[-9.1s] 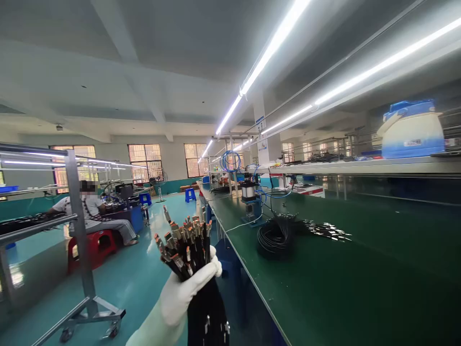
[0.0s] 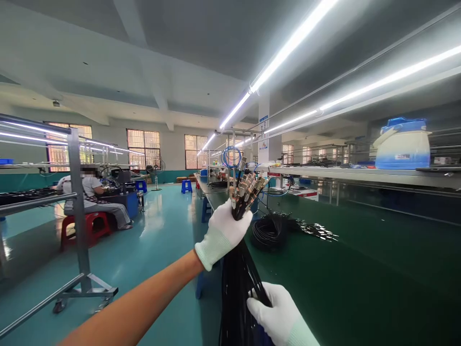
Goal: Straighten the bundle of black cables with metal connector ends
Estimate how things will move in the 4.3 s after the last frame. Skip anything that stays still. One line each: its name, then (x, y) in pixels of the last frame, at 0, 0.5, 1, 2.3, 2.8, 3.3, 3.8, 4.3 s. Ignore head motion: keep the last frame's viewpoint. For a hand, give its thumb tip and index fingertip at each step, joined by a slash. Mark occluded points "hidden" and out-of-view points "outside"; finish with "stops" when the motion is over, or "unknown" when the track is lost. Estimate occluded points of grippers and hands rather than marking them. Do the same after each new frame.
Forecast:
bundle of black cables with metal connectors: (238, 261) (234, 239) (234, 242) (228, 259) (215, 234) (234, 254) (256, 254) (246, 264)
left hand: (246, 214)/(241, 217) (247, 188)/(239, 198) (254, 201)/(243, 217) (255, 258)/(249, 253) (228, 199)/(226, 208) (251, 213)/(240, 221) (271, 237)/(269, 230) (277, 248)/(272, 248)

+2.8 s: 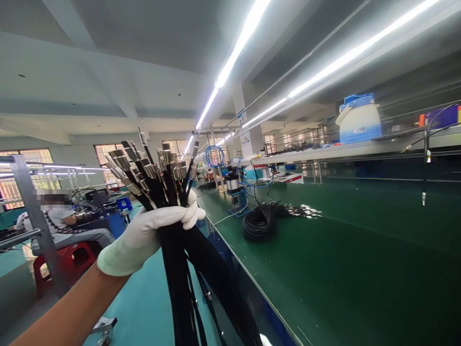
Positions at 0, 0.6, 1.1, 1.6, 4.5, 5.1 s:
bundle of black cables with metal connectors: (180, 245) (218, 257) (236, 252) (228, 265) (185, 246) (166, 215)
left hand: (191, 205)/(193, 214) (225, 213)/(215, 223) (243, 234)/(244, 226) (250, 243)/(247, 244) (203, 195)/(187, 206) (182, 175)/(165, 164)

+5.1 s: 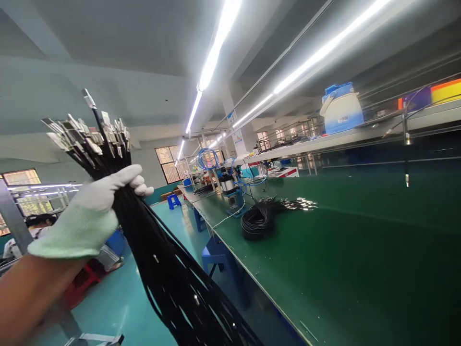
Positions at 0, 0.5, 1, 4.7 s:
bundle of black cables with metal connectors: (144, 231) (184, 248) (197, 258) (186, 241)
left hand: (157, 186)/(140, 177) (194, 188)/(186, 202) (210, 205)/(199, 220) (196, 146)/(184, 153)

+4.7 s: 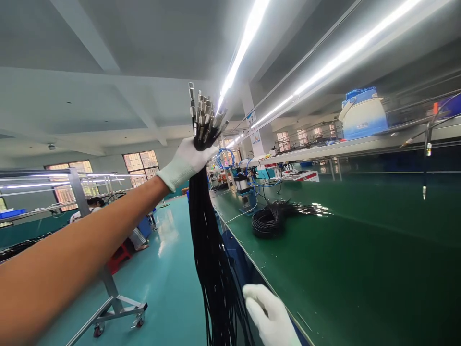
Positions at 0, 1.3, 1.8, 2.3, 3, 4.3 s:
bundle of black cables with metal connectors: (205, 221) (212, 224) (205, 220) (212, 223) (223, 238) (220, 233)
left hand: (217, 151)/(207, 156) (214, 155)/(205, 159) (207, 154)/(200, 153) (218, 154)/(209, 161) (237, 176)/(221, 181) unknown

